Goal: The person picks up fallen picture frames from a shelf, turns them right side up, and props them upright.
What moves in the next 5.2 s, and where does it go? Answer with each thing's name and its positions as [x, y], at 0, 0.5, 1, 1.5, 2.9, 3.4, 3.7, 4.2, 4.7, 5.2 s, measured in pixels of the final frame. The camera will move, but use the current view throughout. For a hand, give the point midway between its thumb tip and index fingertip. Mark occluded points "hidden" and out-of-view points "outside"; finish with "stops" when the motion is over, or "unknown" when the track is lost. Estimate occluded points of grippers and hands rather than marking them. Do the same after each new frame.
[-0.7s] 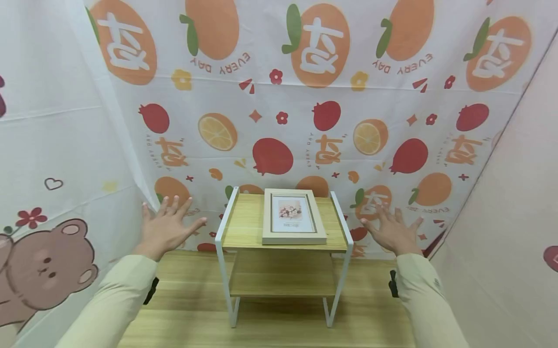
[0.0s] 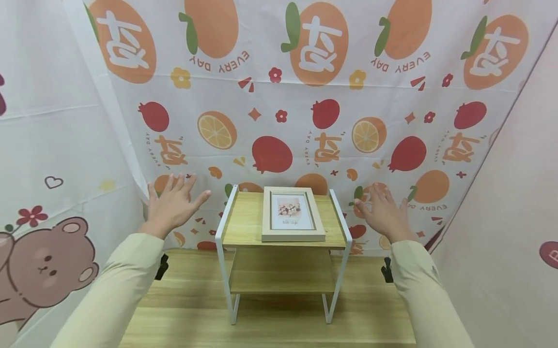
cream wooden picture frame: [290, 213] [290, 213] [290, 213] [290, 213] [290, 213] [290, 213] [291, 213] [291, 208] [292, 202] [292, 199]
left hand: [187, 183] [215, 174] [235, 185] [241, 194] [250, 211] [251, 211] [252, 212] [256, 215] [253, 203] [252, 199]
right hand: [348, 193] [321, 188] [303, 198] [295, 207] [297, 216] [297, 218] [298, 217] [299, 212] [301, 207] [302, 204]

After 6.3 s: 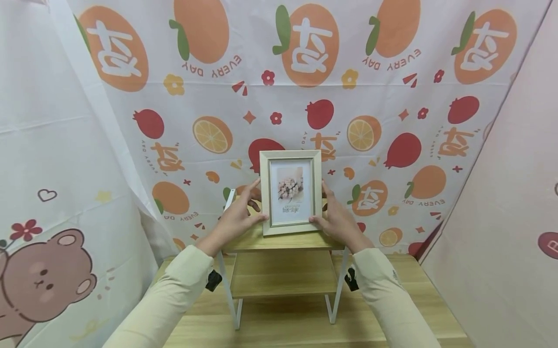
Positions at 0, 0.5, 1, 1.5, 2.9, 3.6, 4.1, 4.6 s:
left hand: [250, 198] [250, 199] [249, 201] [250, 206] [250, 212] [251, 215] [251, 215] [256, 219]

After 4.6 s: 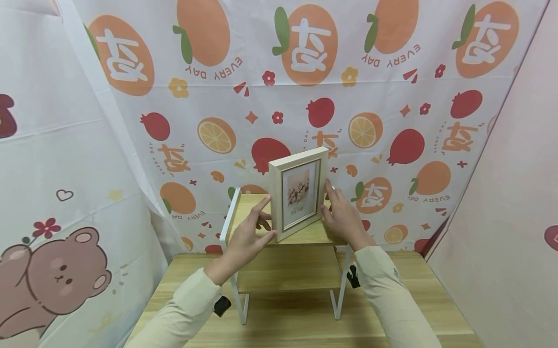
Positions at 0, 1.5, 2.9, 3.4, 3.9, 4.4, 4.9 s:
left hand: [259, 216] [266, 219] [270, 222] [274, 221] [278, 223] [284, 223] [288, 222]
right hand: [309, 192] [312, 181] [275, 174] [279, 173] [282, 174] [285, 172] [289, 171]

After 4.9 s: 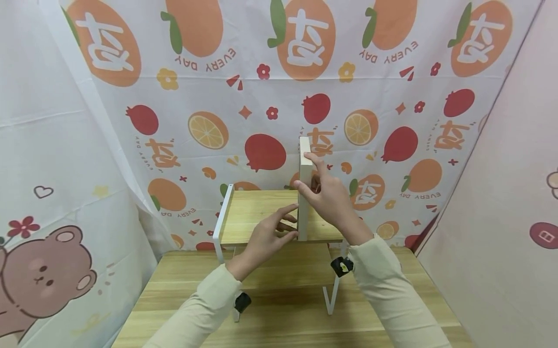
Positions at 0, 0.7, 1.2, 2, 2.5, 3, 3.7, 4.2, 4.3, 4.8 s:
cream wooden picture frame: [304, 189] [310, 189] [311, 190] [304, 189] [299, 189] [293, 191] stops
left hand: [284, 221] [291, 221] [291, 220] [276, 219] [264, 219] [257, 220] [255, 216] [253, 215] [252, 214] [252, 209]
right hand: [286, 169] [295, 170] [297, 170] [290, 170] [276, 173] [269, 176] [264, 175] [261, 173] [262, 172] [260, 168]

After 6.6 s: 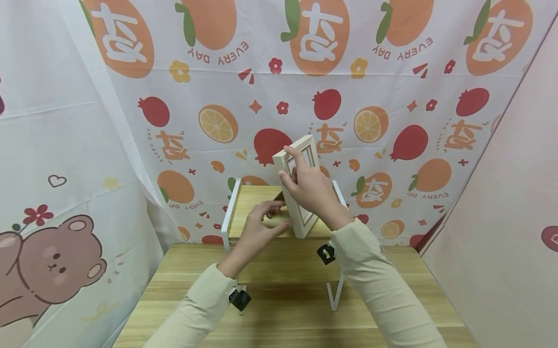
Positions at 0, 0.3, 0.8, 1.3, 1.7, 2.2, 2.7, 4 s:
left hand: [274, 215] [275, 214] [274, 214] [273, 212] [269, 211] [267, 210] [263, 207] [257, 198]
right hand: [267, 161] [265, 160] [263, 160] [262, 161] [263, 156] [268, 153] [279, 151] [308, 147]

